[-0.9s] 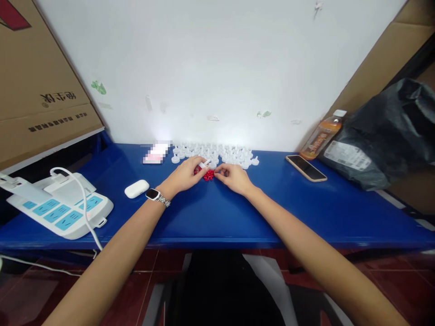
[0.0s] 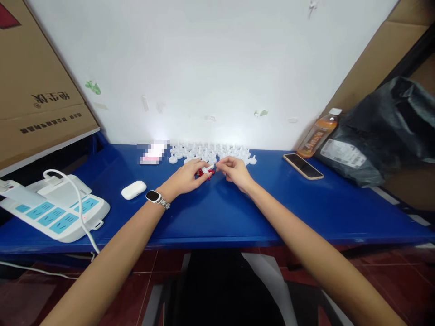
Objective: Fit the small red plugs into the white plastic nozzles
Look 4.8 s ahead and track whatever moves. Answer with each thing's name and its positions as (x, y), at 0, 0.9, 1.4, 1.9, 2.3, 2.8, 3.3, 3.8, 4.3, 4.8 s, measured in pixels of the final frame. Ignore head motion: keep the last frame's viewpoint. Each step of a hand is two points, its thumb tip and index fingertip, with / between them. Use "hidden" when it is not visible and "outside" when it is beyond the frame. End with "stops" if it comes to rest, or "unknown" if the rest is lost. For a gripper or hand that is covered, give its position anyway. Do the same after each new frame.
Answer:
white plastic nozzle: (207, 169) (208, 168) (221, 163) (225, 168) (224, 170) stops
white plastic nozzle: hidden hidden (211, 163) (211, 163) (209, 164) (203, 162) (197, 161) (199, 161) (206, 166) (206, 165)
left hand: (211, 174)/(212, 170) (212, 173)/(215, 165) (214, 171)/(216, 158) (206, 165)/(208, 167) (202, 164)/(203, 166) (207, 167)/(205, 154) (202, 162)/(203, 159) (204, 164)/(204, 161) (211, 170)/(211, 167) (212, 168)/(213, 165)
right hand: (214, 166)/(218, 167) (214, 163)/(213, 170) (222, 160)/(226, 161) (224, 165)/(224, 163) (209, 160)/(211, 161) (209, 156)/(209, 158) (208, 175)/(212, 178) (211, 170)/(211, 172) (213, 156)/(214, 157) (212, 157)/(211, 161)

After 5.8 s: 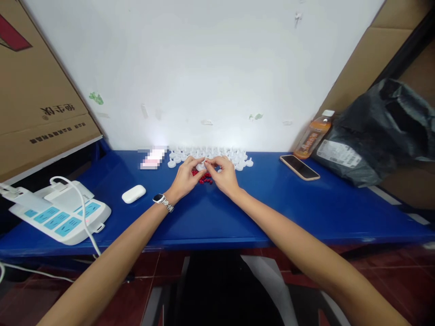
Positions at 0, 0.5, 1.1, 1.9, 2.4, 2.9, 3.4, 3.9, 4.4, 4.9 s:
white plastic nozzle: (201, 166) (204, 166) (205, 165) (205, 167) (215, 172) (219, 173) (219, 173) hidden hidden hidden
white plastic nozzle: hidden hidden hidden hidden (208, 163) (208, 163) (209, 163) (203, 170) (198, 168) (199, 168)
left hand: (206, 169)/(207, 159) (208, 168)/(207, 161) (208, 171)/(206, 158) (210, 171)/(208, 153) (205, 170)/(205, 161) (203, 169)/(204, 164) (201, 169)/(202, 165) (208, 172)/(208, 167) (203, 170)/(204, 169) (204, 170)/(204, 169)
right hand: (206, 163)/(205, 166) (207, 156)/(210, 163) (206, 160)/(210, 167) (207, 160)/(210, 163) (217, 168)/(218, 169) (216, 163)/(218, 161) (211, 159)/(209, 159) (208, 163)/(209, 165) (211, 182)/(212, 182) (212, 173)/(213, 176)

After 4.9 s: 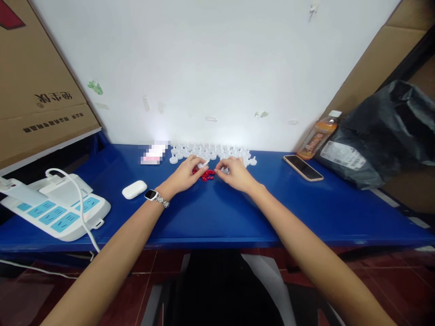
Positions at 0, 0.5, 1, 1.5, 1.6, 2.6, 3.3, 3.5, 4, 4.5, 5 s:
white plastic nozzle: (203, 165) (210, 167) (209, 167) (209, 166) (209, 166) (224, 174) stops
small red plug: (215, 170) (215, 161) (217, 161) (215, 162) (214, 162) hidden hidden hidden hidden hidden hidden
small red plug: hidden hidden hidden hidden hidden hidden hidden hidden hidden (212, 177) (212, 158)
left hand: (208, 167)/(207, 166) (214, 168)/(212, 167) (215, 171)/(212, 166) (216, 171)/(212, 167) (215, 170)/(211, 166) (201, 164)/(202, 166) (199, 164)/(197, 160) (207, 168)/(204, 158) (205, 168)/(201, 163) (206, 170)/(202, 165) (210, 169)/(206, 166)
right hand: (216, 171)/(217, 173) (215, 160)/(217, 163) (215, 161)/(219, 163) (214, 160)/(218, 165) (214, 160)/(217, 165) (225, 170)/(224, 170) (206, 157)/(206, 158) (207, 159)/(207, 162) (214, 173)/(212, 174) (214, 178)/(215, 181) (215, 159)/(214, 158)

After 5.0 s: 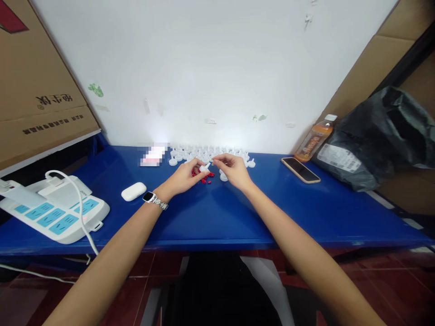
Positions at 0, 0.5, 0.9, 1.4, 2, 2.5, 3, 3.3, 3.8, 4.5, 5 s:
white plastic nozzle: (205, 168) (209, 168) (209, 166) (211, 166) (216, 180) (223, 176) (223, 176) (223, 176) (223, 176) (223, 176) hidden
left hand: (209, 172)/(206, 168) (214, 172)/(210, 169) (214, 169)/(212, 165) (214, 169)/(214, 163) (202, 160)/(204, 163) (201, 164)/(203, 167) (200, 166)/(199, 166) (208, 170)/(207, 163) (202, 165)/(201, 167) (212, 171)/(209, 173) (213, 172)/(210, 171)
right hand: (214, 162)/(213, 161) (213, 159)/(214, 162) (217, 156)/(217, 165) (216, 157)/(222, 166) (217, 174)/(219, 174) (217, 159)/(217, 160) (206, 156)/(208, 159) (207, 161)/(208, 164) (210, 182)/(210, 183) (213, 160)/(213, 158) (211, 158)/(213, 163)

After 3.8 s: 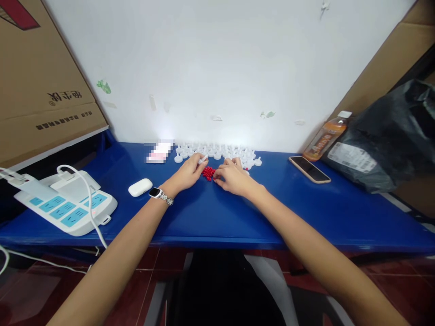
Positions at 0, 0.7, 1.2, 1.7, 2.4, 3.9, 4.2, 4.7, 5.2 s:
white plastic nozzle: (203, 160) (212, 164) (212, 165) (214, 164) (225, 176) (228, 175) stops
small red plug: hidden hidden hidden hidden hidden hidden hidden (214, 169) (217, 156)
left hand: (208, 161)/(206, 164) (217, 168)/(214, 170) (218, 170)/(215, 168) (220, 168)/(217, 166) (207, 163)/(204, 166) (213, 164)/(212, 161) stops
right hand: (215, 179)/(215, 180) (219, 156)/(219, 155) (217, 155)/(219, 160) (219, 152)/(221, 161) (227, 174)/(225, 174) (215, 157)/(213, 160) (217, 169)/(216, 169) (217, 169)/(217, 171) (217, 163)/(215, 158)

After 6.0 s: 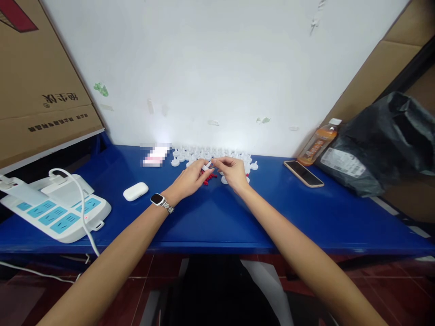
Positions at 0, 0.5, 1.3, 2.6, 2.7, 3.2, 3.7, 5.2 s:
white plastic nozzle: (207, 167) (209, 167) (214, 168) (224, 179) (224, 179) (224, 179) hidden hidden
white plastic nozzle: hidden hidden hidden (198, 162) (198, 163) (201, 166) (202, 167) (208, 163)
small red plug: hidden hidden hidden hidden hidden hidden (214, 175) (211, 158)
left hand: (213, 170)/(211, 169) (214, 172)/(212, 171) (219, 171)/(218, 170) (190, 162)/(192, 167) (191, 163)/(192, 167) (205, 170)/(205, 163) (207, 171)/(207, 170) (211, 167)/(210, 167)
right hand: (211, 159)/(212, 163) (212, 158)/(215, 161) (218, 157)/(223, 167) (201, 160)/(201, 160) (199, 160)/(198, 160) (206, 160)/(206, 163) (217, 174)/(216, 177) (212, 154)/(216, 165)

